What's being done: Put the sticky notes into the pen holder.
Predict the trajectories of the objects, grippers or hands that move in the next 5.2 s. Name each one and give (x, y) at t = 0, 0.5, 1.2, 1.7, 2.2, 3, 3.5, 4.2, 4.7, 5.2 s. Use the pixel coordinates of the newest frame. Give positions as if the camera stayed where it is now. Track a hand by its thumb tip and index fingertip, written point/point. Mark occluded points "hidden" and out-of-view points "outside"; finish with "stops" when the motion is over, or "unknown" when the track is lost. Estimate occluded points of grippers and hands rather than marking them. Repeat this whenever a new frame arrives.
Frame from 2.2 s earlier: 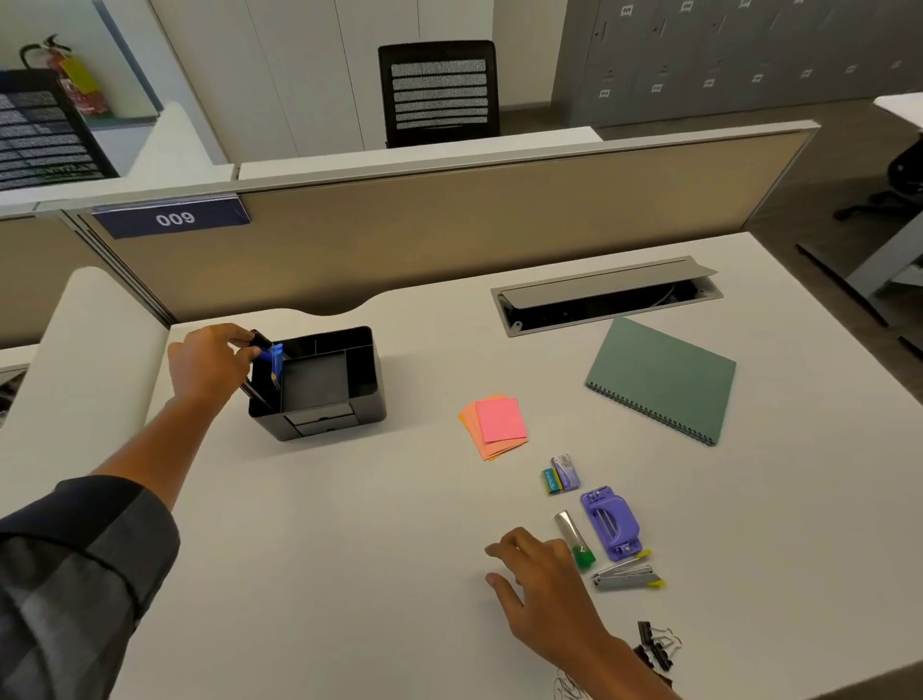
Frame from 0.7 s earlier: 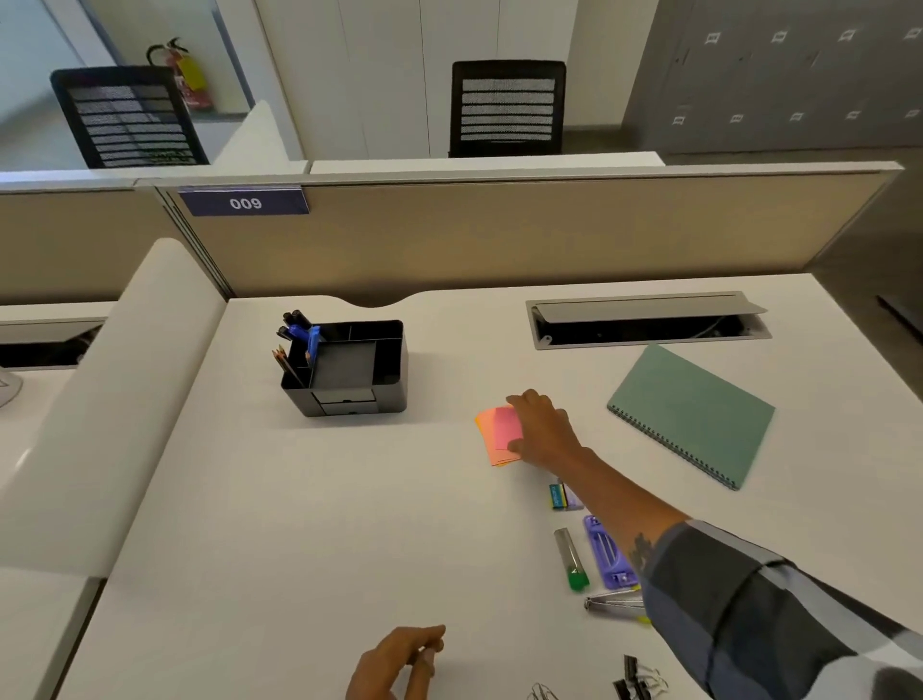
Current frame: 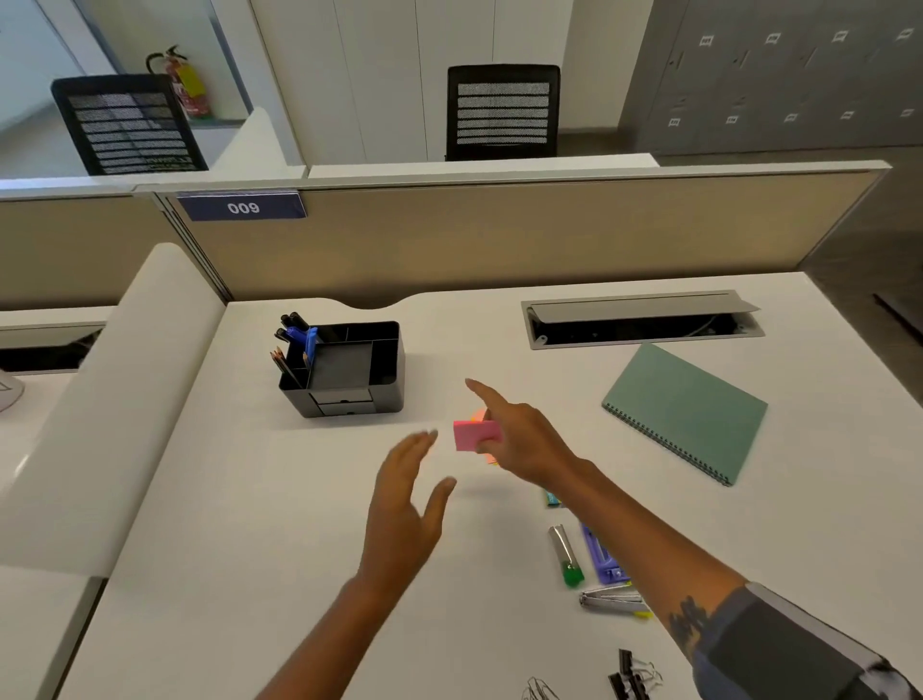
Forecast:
bright pink sticky note pad: (475, 434) (452, 440) (367, 309) (370, 328) stops
salmon sticky note pad: (482, 416) (482, 416) (482, 416) (482, 416) (482, 416) (496, 425) (507, 435) (507, 455) (461, 471) (418, 452)
left hand: (450, 484)/(433, 437) (437, 433)/(446, 423) (346, 309)/(349, 304) (338, 321)/(349, 322) (367, 317)/(368, 307) (396, 485)/(401, 470) (407, 505)/(410, 486) (399, 527)/(405, 509) (448, 485)/(431, 430) (404, 439)/(409, 427)
right hand: (480, 447)/(470, 381) (454, 448)/(476, 366) (494, 459)/(516, 394) (501, 449)/(502, 412) (500, 452)/(504, 406) (502, 461)/(503, 392) (515, 452)/(513, 411) (533, 442)/(525, 443) (479, 466)/(462, 462) (454, 467)/(450, 440)

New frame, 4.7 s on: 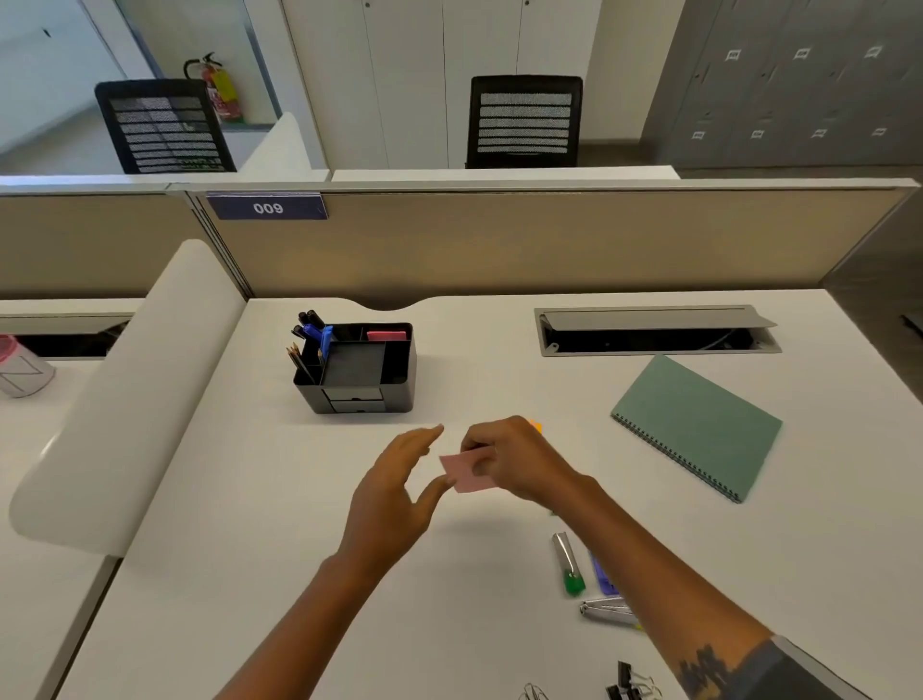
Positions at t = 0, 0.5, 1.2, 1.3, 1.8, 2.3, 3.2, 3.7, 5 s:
salmon sticky note pad: (466, 471) (425, 449) (381, 318) (383, 322) (390, 330) stops
salmon sticky note pad: (509, 429) (509, 429) (509, 429) (509, 429) (509, 429) (509, 429) (510, 446) (509, 450) (501, 464)
left hand: (452, 484)/(438, 429) (412, 437)/(417, 425) (368, 304)/(372, 302) (371, 311)/(375, 309) (376, 325)/(384, 316) (366, 319)/(372, 311) (405, 495)/(413, 480) (418, 507)/(426, 492) (406, 523)/(415, 513)
right hand: (485, 467)/(467, 463) (460, 467)/(457, 441) (495, 473)/(495, 460) (496, 471)/(495, 459) (502, 461)/(502, 450) (511, 465)/(520, 415) (523, 462)/(516, 427) (535, 463)/(519, 432) (494, 485)/(533, 454)

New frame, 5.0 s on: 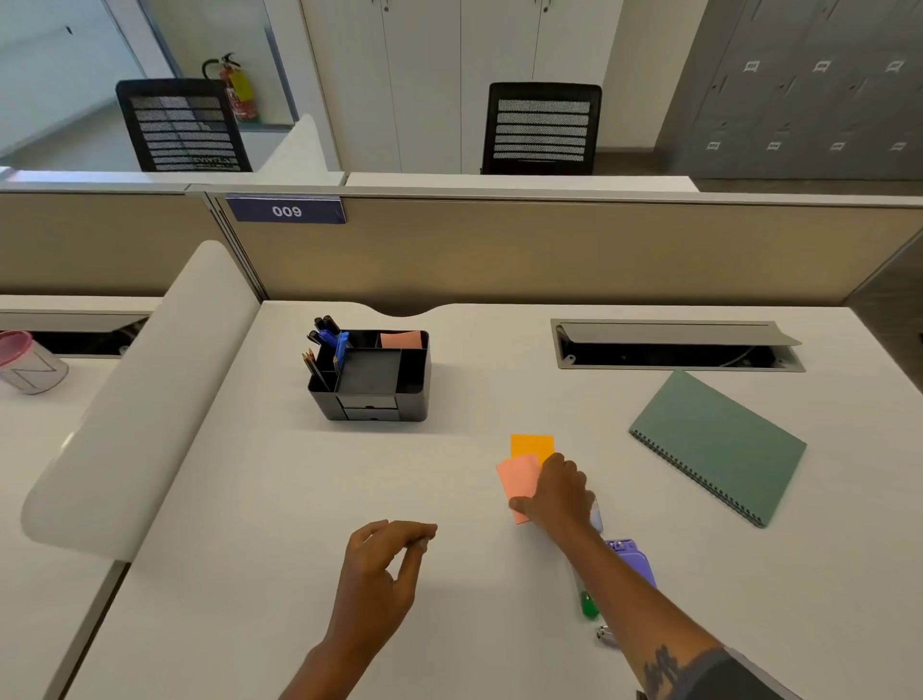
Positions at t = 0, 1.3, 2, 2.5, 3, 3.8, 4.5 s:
salmon sticky note pad: (519, 481) (503, 477) (463, 460) (414, 330) (405, 326) (409, 335) (412, 330)
orange sticky note pad: (532, 447) (532, 447) (532, 447) (532, 447) (532, 447) (532, 447) (530, 472)
left hand: (424, 542)/(432, 530) (469, 512)/(450, 460) (448, 442)/(445, 436) (393, 323)/(392, 314) (389, 315)/(393, 311) (396, 319)/(401, 313) (428, 413)/(435, 397)
right hand: (509, 501)/(550, 470) (504, 492)/(527, 479) (473, 466)/(494, 434) (501, 432)/(516, 415) (556, 447)/(559, 434) (543, 463)/(546, 451) (520, 511)/(563, 482)

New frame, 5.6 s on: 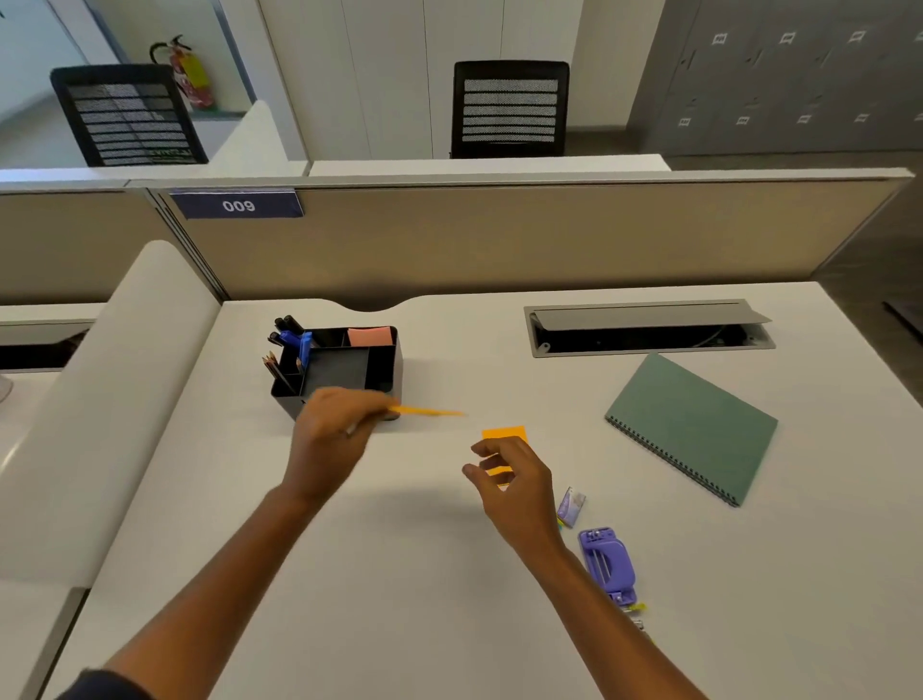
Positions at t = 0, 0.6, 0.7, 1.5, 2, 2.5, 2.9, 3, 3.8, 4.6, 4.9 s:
orange sticky note pad: (418, 411) (363, 322) (360, 327) (368, 337) stops
orange sticky note pad: (505, 440) (505, 440) (505, 440) (504, 447) (499, 448) (482, 449) (449, 452) (441, 465) (360, 344) (362, 334) (370, 340)
left hand: (384, 408)/(387, 399) (334, 312)/(337, 307) (333, 316)/(337, 313) (353, 336)/(350, 324) (376, 484)/(380, 470) (395, 544)/(401, 531) (427, 525)/(398, 470) (425, 510)/(392, 451) (324, 351)/(326, 340) (324, 322)/(339, 330) (346, 319)/(359, 318)
right hand: (467, 468)/(475, 454) (484, 474)/(483, 454) (488, 472)/(486, 454) (491, 468)/(529, 453) (483, 483)/(533, 454) (492, 466)/(500, 463) (467, 469)/(477, 455) (464, 467)/(475, 435) (472, 488)/(482, 455) (496, 509)/(493, 494) (501, 506)/(496, 491)

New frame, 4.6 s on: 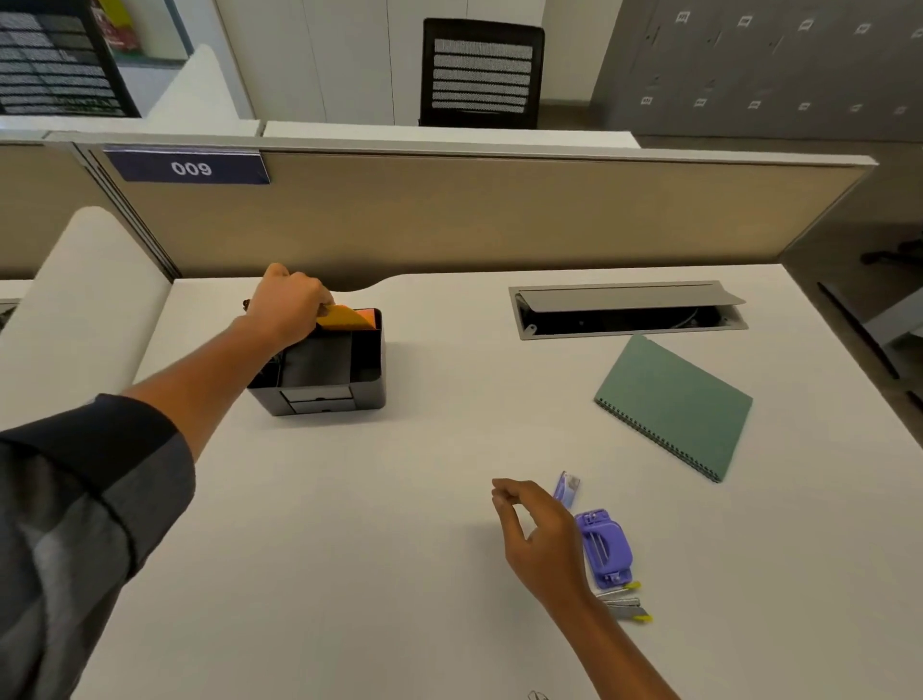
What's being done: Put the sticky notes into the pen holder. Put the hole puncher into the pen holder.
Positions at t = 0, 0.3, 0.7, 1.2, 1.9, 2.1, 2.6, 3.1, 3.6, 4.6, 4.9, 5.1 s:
purple hole puncher: (604, 547) (604, 547) (604, 547) (604, 547) (607, 544) (607, 535) (524, 515) (475, 514) (409, 394) (366, 365) stops
left hand: (302, 305)/(319, 314) (326, 301)/(340, 300) (343, 315)/(347, 295) (433, 521)/(439, 495) outside/(476, 656) (488, 688)/(495, 652) (527, 622)/(513, 560) (498, 570)/(471, 498) (402, 440)/(374, 395) (348, 418)/(319, 363) stops
right hand: (501, 500)/(497, 485) (505, 496)/(500, 481) (501, 522)/(496, 509) (566, 549)/(562, 530) (610, 545)/(634, 571) (614, 526)/(626, 547) (531, 510)/(542, 509) (469, 489)/(480, 475) (408, 392)/(413, 401) (346, 356)/(364, 348) (352, 364)/(365, 361) (355, 364)/(365, 364)

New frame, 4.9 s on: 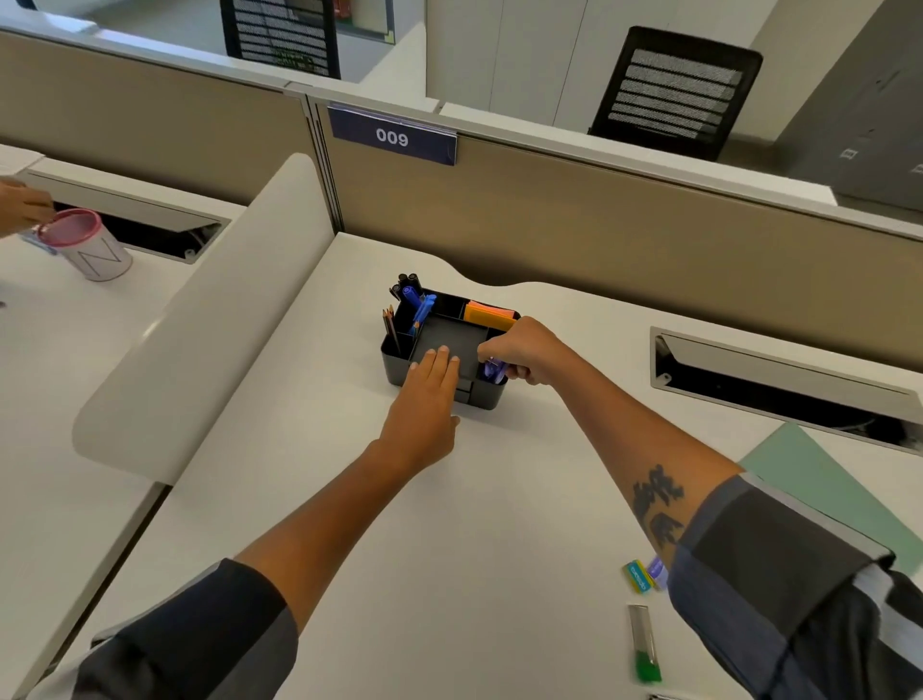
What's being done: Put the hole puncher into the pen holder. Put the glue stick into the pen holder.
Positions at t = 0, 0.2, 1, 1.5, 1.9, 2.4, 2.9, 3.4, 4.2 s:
glue stick with green cap: (643, 644) (643, 644) (643, 644) (643, 644) (643, 644) (639, 626) (595, 544) (553, 377) (503, 344)
left hand: (461, 413)/(450, 352) (461, 413)/(451, 352) (460, 411)/(450, 351) (456, 419)/(447, 352) (457, 448)/(439, 375) (480, 549)/(485, 507) (445, 481)/(456, 450) (453, 408)/(453, 355) (457, 410)/(448, 357)
right hand: (485, 362)/(498, 363) (487, 362)/(497, 365) (476, 314)/(502, 347) (562, 365)/(561, 363) (707, 612)/(717, 613) (631, 648)/(650, 627) (596, 544)/(615, 526) (563, 383)/(569, 369) (499, 340)/(506, 334)

